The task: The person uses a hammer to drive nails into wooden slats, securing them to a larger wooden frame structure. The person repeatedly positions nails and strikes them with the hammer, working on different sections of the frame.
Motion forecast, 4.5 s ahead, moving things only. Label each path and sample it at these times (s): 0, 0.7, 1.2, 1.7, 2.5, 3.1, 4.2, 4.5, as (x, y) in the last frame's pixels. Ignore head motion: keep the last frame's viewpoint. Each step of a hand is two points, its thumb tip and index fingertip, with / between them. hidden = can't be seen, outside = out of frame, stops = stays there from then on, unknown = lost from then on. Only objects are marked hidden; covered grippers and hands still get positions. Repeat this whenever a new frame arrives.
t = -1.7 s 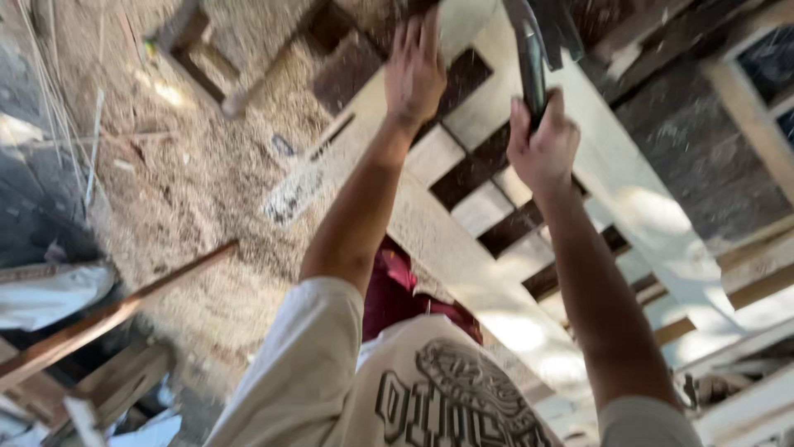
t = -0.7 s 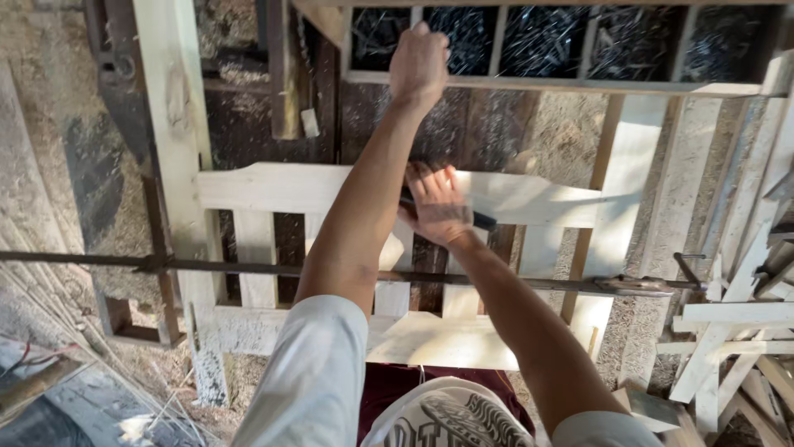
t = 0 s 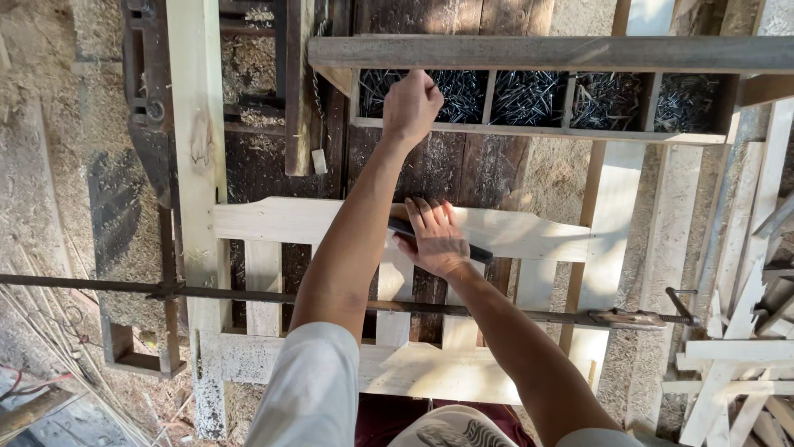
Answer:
claw hammer with black handle: (424, 236) (424, 237) (420, 231) (420, 231) (420, 231) (422, 229) (332, 389) (260, 407)
small bunch of dark nails: hidden (423, 138) (389, 396) (406, 442) hidden hidden hidden hidden
left hand: (436, 91)/(432, 95) (411, 135)/(408, 119) (385, 402)/(379, 384) (392, 446)/(376, 426) outside outside (346, 418)/(353, 402) (253, 367)/(259, 362)
right hand: (397, 239)/(412, 196) (399, 236)/(408, 197) (390, 374)/(396, 367) (406, 433)/(409, 431) (448, 212)/(451, 211) (435, 248)/(444, 227) (349, 426)/(359, 414) (280, 430)/(296, 427)

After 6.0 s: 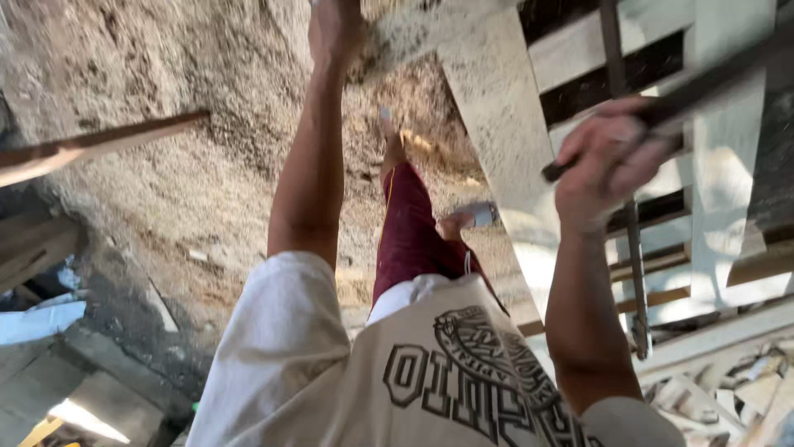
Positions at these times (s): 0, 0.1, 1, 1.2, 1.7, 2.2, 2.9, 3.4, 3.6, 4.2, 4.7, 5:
claw hammer with black handle: (695, 97) (703, 169) (533, 133) (530, 145) (505, 125) (626, 220) (500, 93) (531, 108) (527, 147) (511, 192) (482, 309) (490, 326)
small bunch of dark nails: hidden hidden (428, 19) (449, 30) (450, 50) hidden hidden hidden hidden hidden hidden hidden
left hand: (352, 19)/(350, 17) (354, 15)/(350, 11) (415, 24)/(408, 15) (436, 34)/(439, 26) (438, 41)/(447, 45) unknown
right hand: (591, 143)/(575, 146) (562, 152)/(556, 147) (513, 161)/(525, 168) (512, 173)/(522, 182) (488, 166)/(494, 171) (519, 193)/(514, 187) (491, 133)/(502, 134) (514, 131)/(530, 130) (513, 170)/(528, 166) (492, 205)/(501, 215) (471, 303)/(469, 307) (479, 321)/(477, 334)

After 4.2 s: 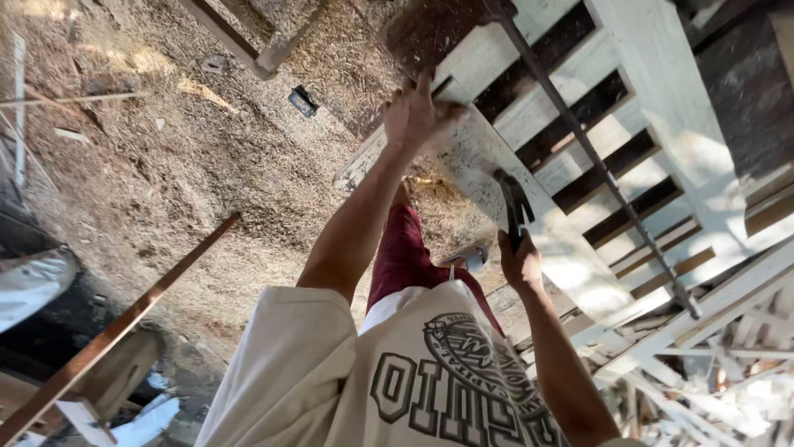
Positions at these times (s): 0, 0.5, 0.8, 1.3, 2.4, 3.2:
claw hammer with black handle: (514, 223) (516, 313) (529, 319) (554, 350) hidden outside
left hand: (465, 115)/(430, 70) (403, 162)/(378, 143) (378, 270)/(374, 274) (495, 215)/(480, 208) (578, 81)/(586, 85) (634, 65)/(632, 83)
right hand: (500, 237)/(511, 239) (508, 316)/(508, 317) (520, 321)/(523, 333) (546, 339)/(540, 354) (743, 205)/(752, 219) outside

